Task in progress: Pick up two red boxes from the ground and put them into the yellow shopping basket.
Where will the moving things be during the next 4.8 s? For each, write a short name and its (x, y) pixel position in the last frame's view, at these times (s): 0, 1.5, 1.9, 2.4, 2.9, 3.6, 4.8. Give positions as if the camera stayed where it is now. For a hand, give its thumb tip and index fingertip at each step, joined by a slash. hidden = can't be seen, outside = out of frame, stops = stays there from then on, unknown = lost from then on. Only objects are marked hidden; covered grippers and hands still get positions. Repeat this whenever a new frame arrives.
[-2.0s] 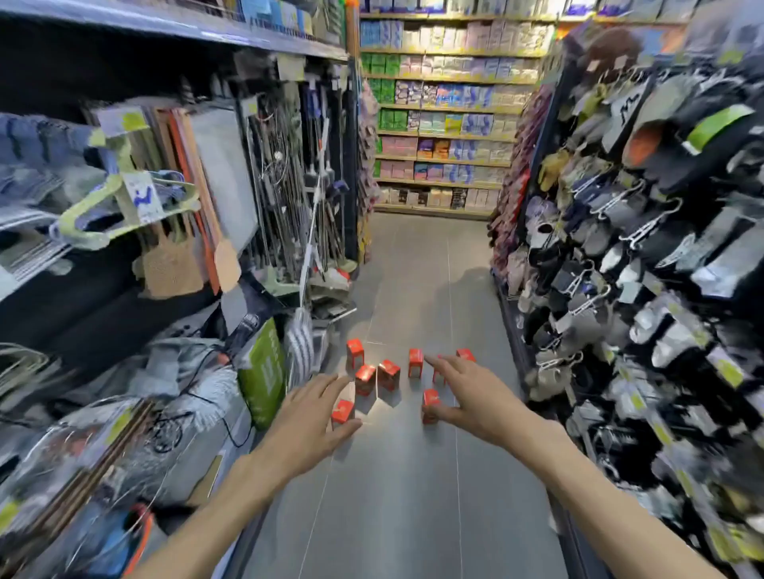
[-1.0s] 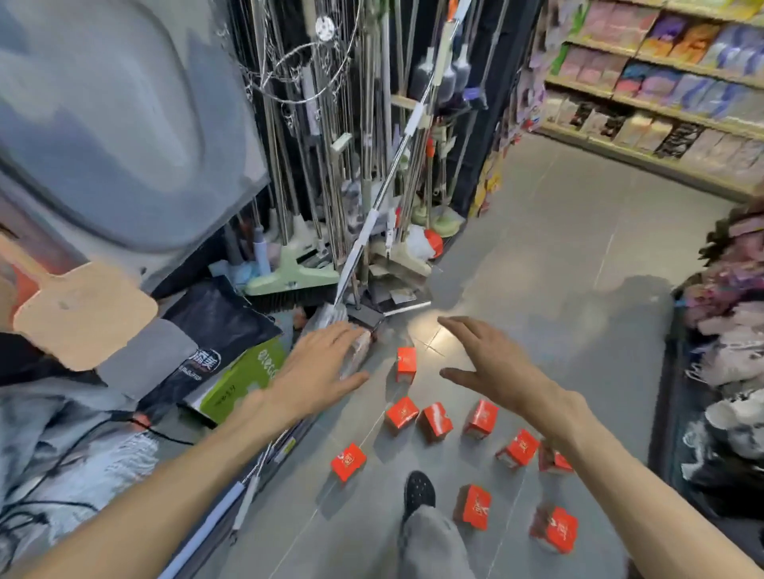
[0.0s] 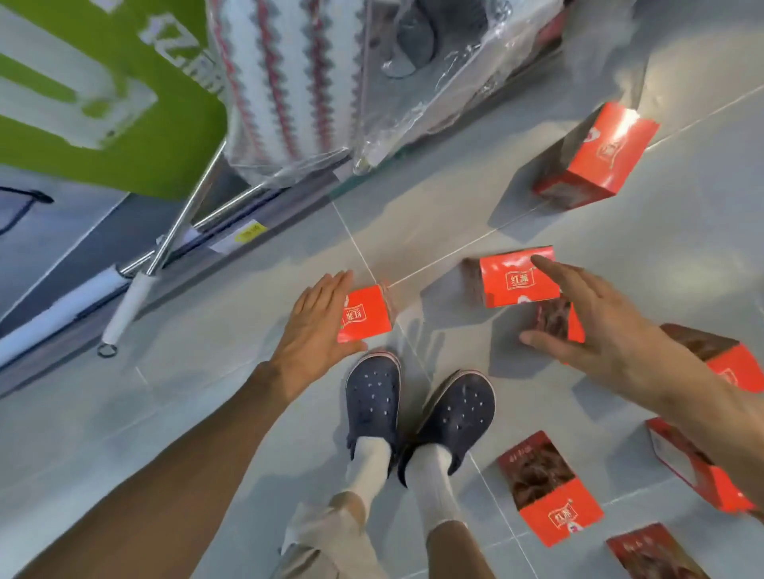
red box: (364, 314) (376, 197) hidden hidden hidden hidden hidden
red box: (513, 278) (757, 86) hidden hidden hidden hidden hidden
left hand: (367, 350)/(348, 277) (413, 287)/(349, 35) unknown
right hand: (527, 334)/(537, 256) outside unknown

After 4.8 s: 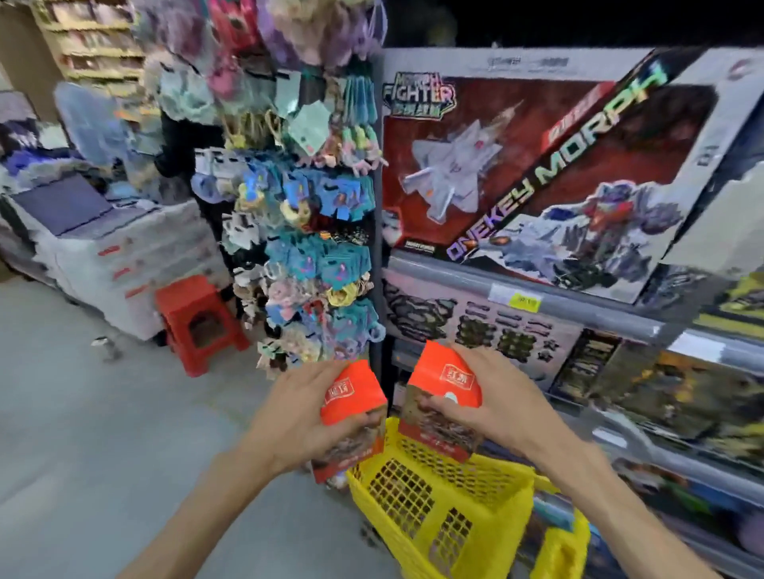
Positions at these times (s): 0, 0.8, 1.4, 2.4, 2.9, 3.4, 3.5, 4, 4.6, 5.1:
red box: (351, 415) (408, 421) (412, 459) (411, 458) (413, 438) hidden hidden hidden hidden hidden
red box: (441, 399) (458, 429) (443, 476) (430, 470) (432, 447) hidden hidden hidden hidden hidden
left hand: (371, 413)/(349, 362) (406, 439)/(419, 410) (404, 472)/(419, 446) (401, 472)/(419, 443) (416, 451)/(433, 433) (570, 535)/(627, 504) outside/(718, 570) unknown
right hand: (430, 401)/(450, 343) (445, 430)/(483, 431) (430, 488)/(457, 470) (422, 482)/(440, 455) (441, 473)/(465, 455) (612, 576)/outside outside unknown

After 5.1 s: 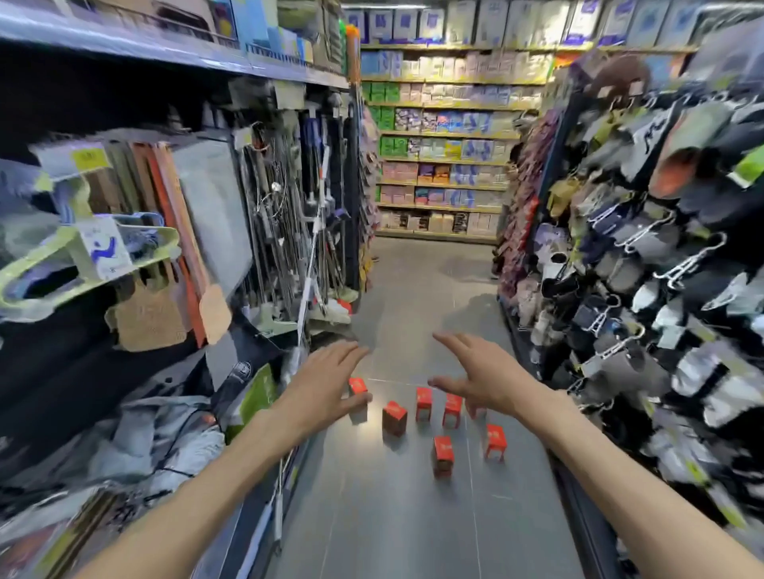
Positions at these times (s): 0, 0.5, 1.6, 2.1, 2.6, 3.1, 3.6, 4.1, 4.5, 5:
red box: (358, 392) (358, 392) (358, 392) (357, 396) (359, 389) (363, 383) (356, 295) (321, 251) (269, 294) (300, 568)
red box: (394, 418) (394, 418) (394, 418) (394, 418) (392, 418) (394, 408) (391, 305) (348, 248) (284, 277) (220, 501)
left hand: (374, 395)/(369, 344) (353, 294)/(351, 265) (350, 354)/(360, 341) (351, 391)/(364, 383) (359, 388)/(361, 375) (364, 380)/(364, 369) (360, 289)/(355, 281) (333, 242)/(315, 234) (289, 278)/(256, 279) (317, 492)/outside
right hand: (429, 377)/(435, 328) (388, 277)/(393, 255) (385, 328)/(391, 323) (382, 381)/(387, 376) (383, 394)/(393, 390) (385, 388)/(395, 382) (382, 285)/(389, 277) (349, 237)/(345, 224) (301, 259)/(276, 251) (280, 443)/(201, 462)

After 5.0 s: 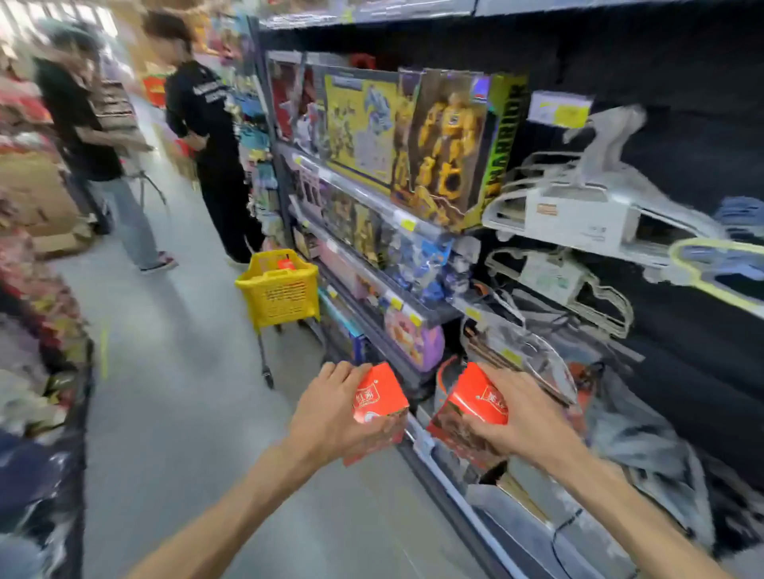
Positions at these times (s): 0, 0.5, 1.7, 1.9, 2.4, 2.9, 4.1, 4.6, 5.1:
red box: (377, 408) (196, 318) (172, 178) (201, 174) (257, 193) (265, 238) (270, 271) (270, 278) (270, 278)
red box: (470, 409) (271, 301) (211, 180) (235, 178) (276, 203) (286, 255) (295, 292) stops
left hand: (398, 417)/(371, 370) (204, 311)/(181, 294) (169, 172)/(170, 165) (196, 170)/(201, 162) (247, 187)/(263, 183) (256, 230)/(273, 230) (262, 263)/(278, 261) (257, 271)/(275, 267) (259, 219)/(277, 216)
right hand: (463, 421)/(477, 364) (253, 291)/(261, 259) (196, 172)/(209, 162) (221, 170)/(237, 161) (260, 187)/(283, 186) (272, 238)/(290, 242) (284, 282)/(302, 276) (278, 274)/(293, 273) (259, 220)/(276, 226)

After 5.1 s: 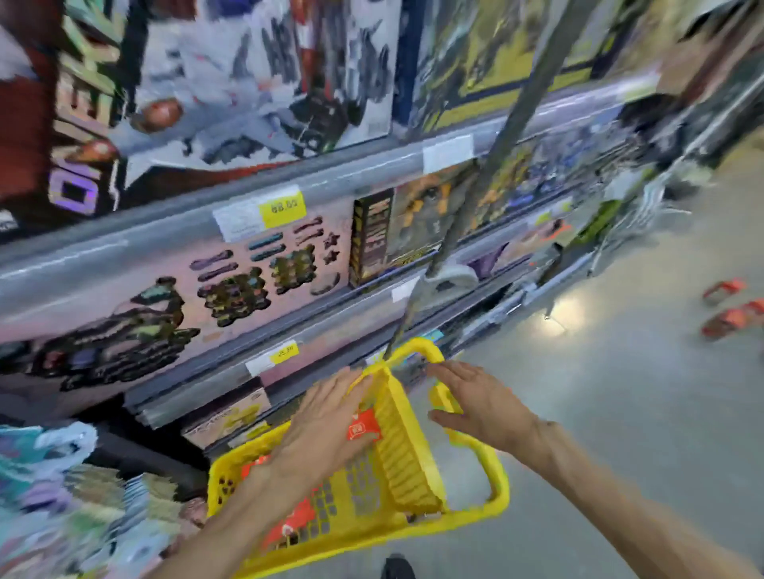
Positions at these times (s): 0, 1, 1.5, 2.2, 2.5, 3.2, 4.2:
left hand: (381, 435)/(372, 375) outside outside outside outside outside (730, 277)/(748, 285)
right hand: (429, 414)/(430, 370) outside outside outside outside outside outside

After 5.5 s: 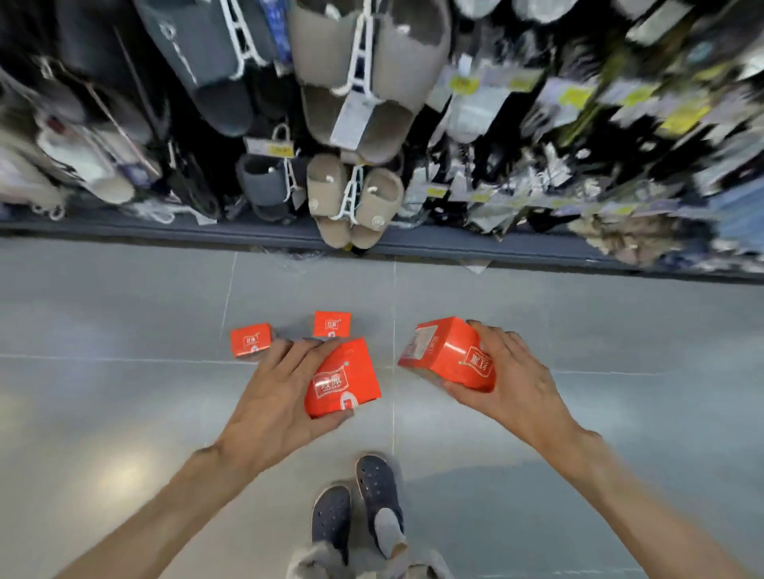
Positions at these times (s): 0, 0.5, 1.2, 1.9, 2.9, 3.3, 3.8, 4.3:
red box: (341, 377) outside hidden outside outside outside outside outside
red box: (451, 353) outside outside outside outside outside outside outside

